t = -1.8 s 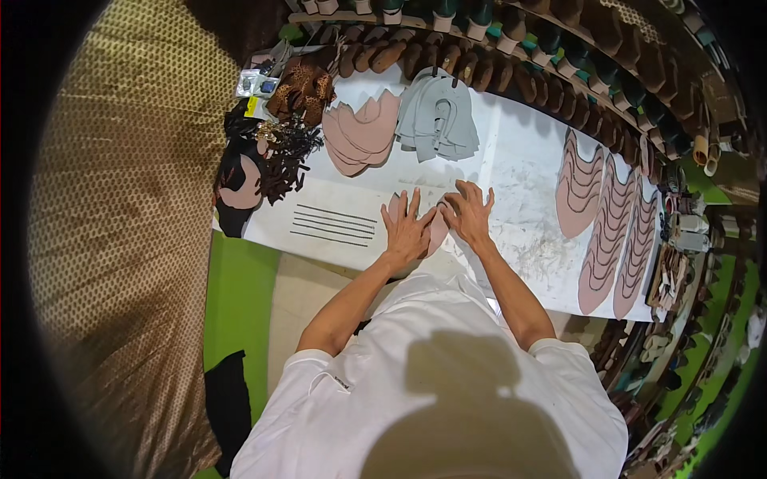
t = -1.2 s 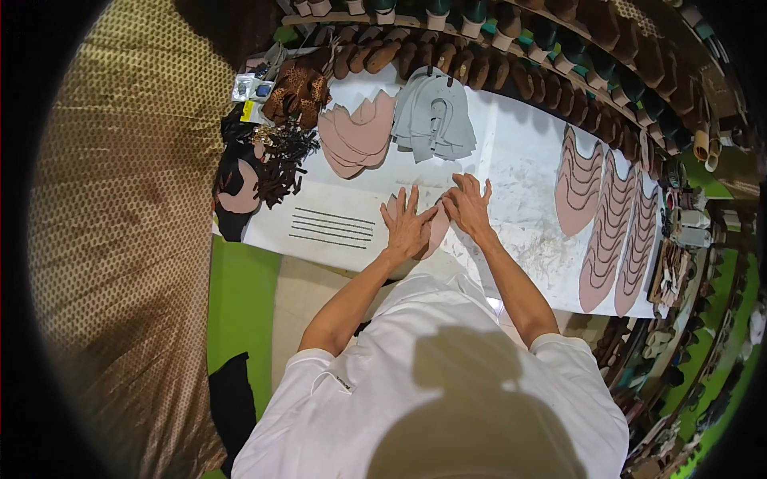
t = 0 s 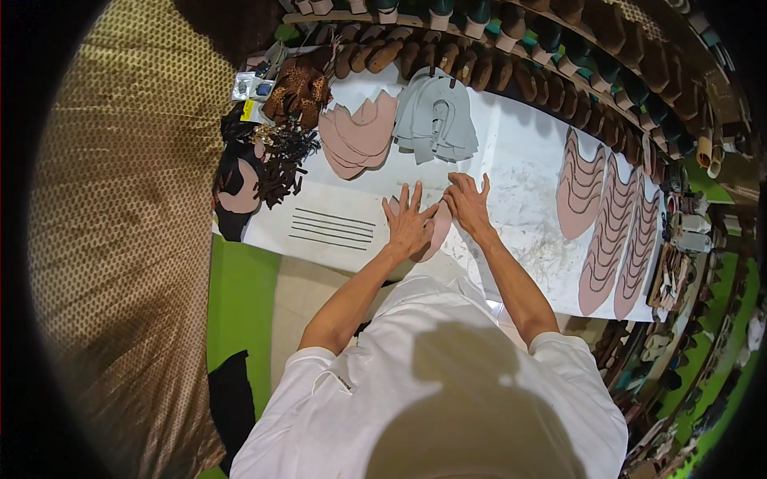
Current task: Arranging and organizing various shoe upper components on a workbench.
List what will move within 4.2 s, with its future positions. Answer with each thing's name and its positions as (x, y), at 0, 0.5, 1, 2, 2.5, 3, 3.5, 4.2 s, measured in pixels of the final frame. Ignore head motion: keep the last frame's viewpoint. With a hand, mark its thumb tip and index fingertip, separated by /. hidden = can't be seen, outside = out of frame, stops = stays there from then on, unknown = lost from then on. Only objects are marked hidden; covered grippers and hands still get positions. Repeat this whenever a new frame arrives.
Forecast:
thin black strip: (437, 202) (431, 214) (425, 225) stops
right hand: (446, 197)/(448, 194) (457, 199)/(456, 192) (442, 233)/(436, 221) (438, 220)/(437, 221) (440, 225)/(431, 218) (443, 228)/(433, 224) (445, 230)/(433, 226) (441, 226)/(435, 213)

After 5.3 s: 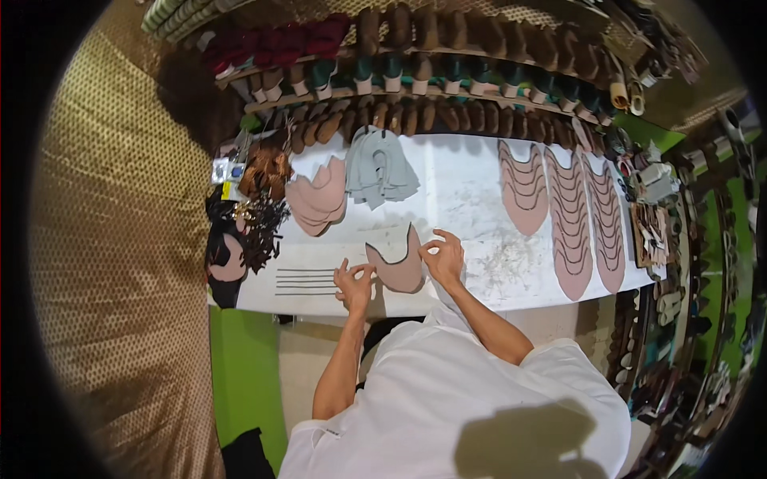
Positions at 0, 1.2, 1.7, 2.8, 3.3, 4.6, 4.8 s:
pink shoe upper: (399, 274) (531, 261) (529, 237) stops
thin black strip: (394, 262) (532, 249) (529, 225) stops
left hand: (373, 267)/(366, 269) (497, 244)/(492, 242) (491, 219)/(487, 219) (486, 228)/(473, 216) (432, 267)/(412, 256) (338, 236)/(331, 222) (341, 233)/(336, 218)
right hand: (422, 250)/(424, 250) (547, 247)/(547, 246) (541, 227)/(541, 227) (536, 231)/(542, 219) (481, 243)/(481, 236) (353, 211)/(349, 208) (354, 211)/(349, 209)

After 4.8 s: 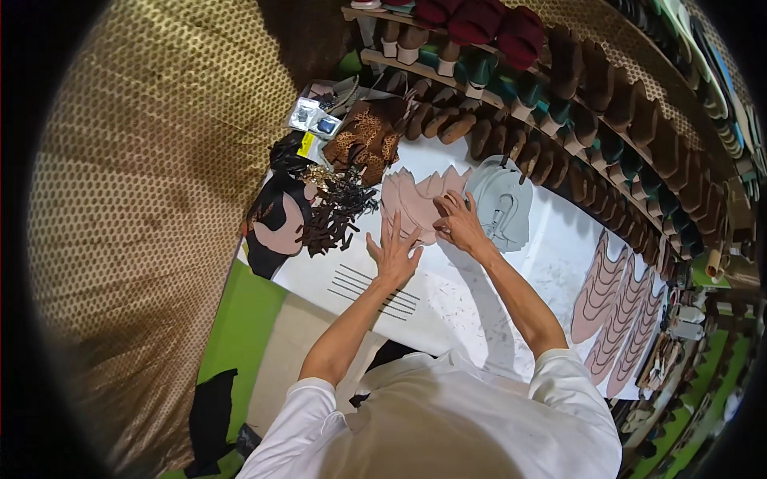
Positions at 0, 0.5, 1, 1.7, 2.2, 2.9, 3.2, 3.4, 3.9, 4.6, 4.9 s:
pink shoe upper: (417, 210) (418, 209) (423, 208) (471, 246) (454, 332) stops
thin black strip: (367, 275) (367, 275) (367, 275) (367, 275) (367, 275) (400, 290) (425, 304) (446, 318) (469, 329) (464, 326) (470, 332)
left hand: (419, 250)/(420, 231) (416, 252)/(421, 231) (415, 253)/(421, 231) (382, 258)/(384, 235) (376, 273)/(381, 254) (403, 290)/(408, 273) (419, 303)/(417, 297) (423, 305)/(420, 300) (436, 303)/(435, 300) (425, 289)/(440, 280) (429, 289)/(441, 279)
right hand: (444, 235)/(440, 230) (442, 233)/(439, 230) (436, 149)/(439, 144) (489, 259)/(492, 249) (454, 342)/(457, 337) (425, 295)/(426, 294) (436, 307)/(442, 306) (464, 329)/(469, 329) (491, 349)/(493, 349) (464, 326)/(468, 321) (441, 308)/(445, 304)

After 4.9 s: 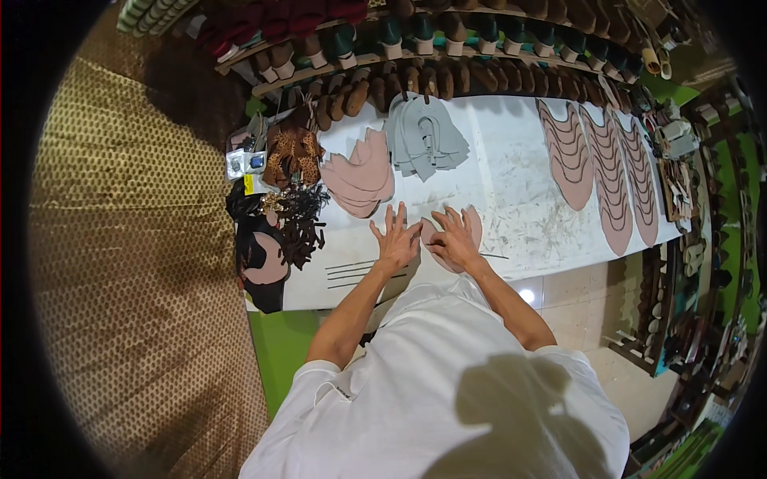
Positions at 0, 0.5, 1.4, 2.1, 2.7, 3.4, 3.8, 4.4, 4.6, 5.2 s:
thin black strip: (466, 251) (461, 238) (453, 232) (451, 227) (451, 227) (452, 230) (452, 230) (449, 234) stops
right hand: (432, 248)/(434, 243) (434, 223)/(436, 222) (430, 222)/(433, 222) (443, 228)/(447, 226) (441, 231)/(446, 232) (439, 234)/(444, 234) (439, 234)/(444, 234) (449, 240)/(452, 240) (445, 243)/(448, 245) (442, 245)/(445, 243)

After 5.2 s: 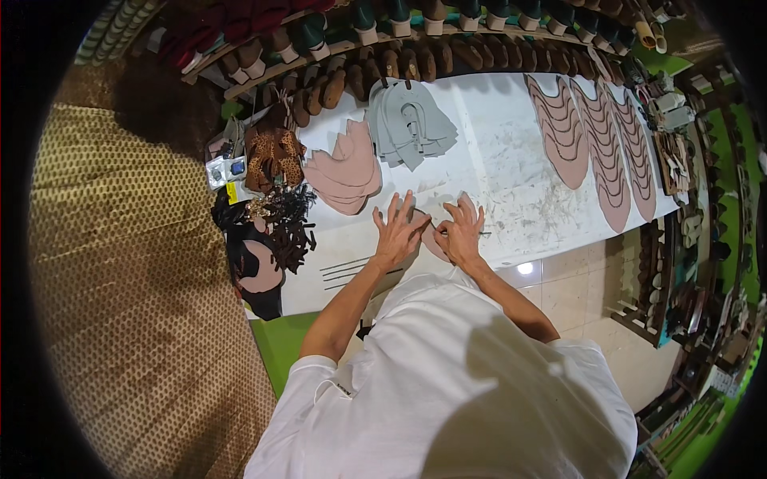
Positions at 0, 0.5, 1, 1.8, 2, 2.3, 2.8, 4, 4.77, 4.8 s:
pink shoe upper: (436, 244) (436, 245) (441, 244) (439, 244) (440, 244) (440, 244) (442, 245) (451, 245) stops
left hand: (417, 232)/(427, 217) (421, 238)/(431, 225) (429, 241)/(431, 225) (428, 240)/(435, 223) (426, 240)/(433, 227) (427, 240)/(436, 227) (429, 242)/(437, 230) (437, 246)/(439, 228) stops
right hand: (436, 234)/(440, 232) (437, 234)/(440, 232) (445, 241)/(446, 234) (444, 241)/(443, 236) (446, 239)/(445, 235) (447, 236)/(447, 233) (448, 234)/(449, 233) (463, 240)/(472, 237) (472, 228)/(476, 225) (472, 228)/(476, 226)

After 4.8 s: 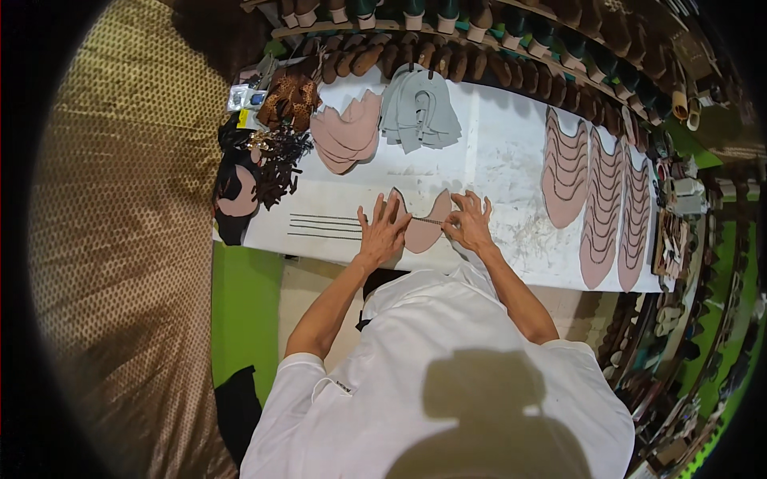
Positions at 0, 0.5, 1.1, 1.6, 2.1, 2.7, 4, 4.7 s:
pink shoe upper: (421, 235) (422, 234) (425, 234) (427, 233) (431, 232) (434, 228) stops
left hand: (401, 234)/(411, 214) (403, 240)/(414, 217) (410, 238)/(421, 221) (413, 237)/(424, 221) (415, 240)/(427, 219) (421, 236)/(428, 218) (426, 236)/(433, 211) (426, 235)/(432, 212)
right hand: (444, 228)/(449, 227) (444, 222)/(449, 222) (443, 218)/(449, 215) (443, 214)/(448, 213) (441, 210)/(444, 207) (440, 207)/(441, 204) (441, 208)/(444, 204) (443, 203)/(444, 199)

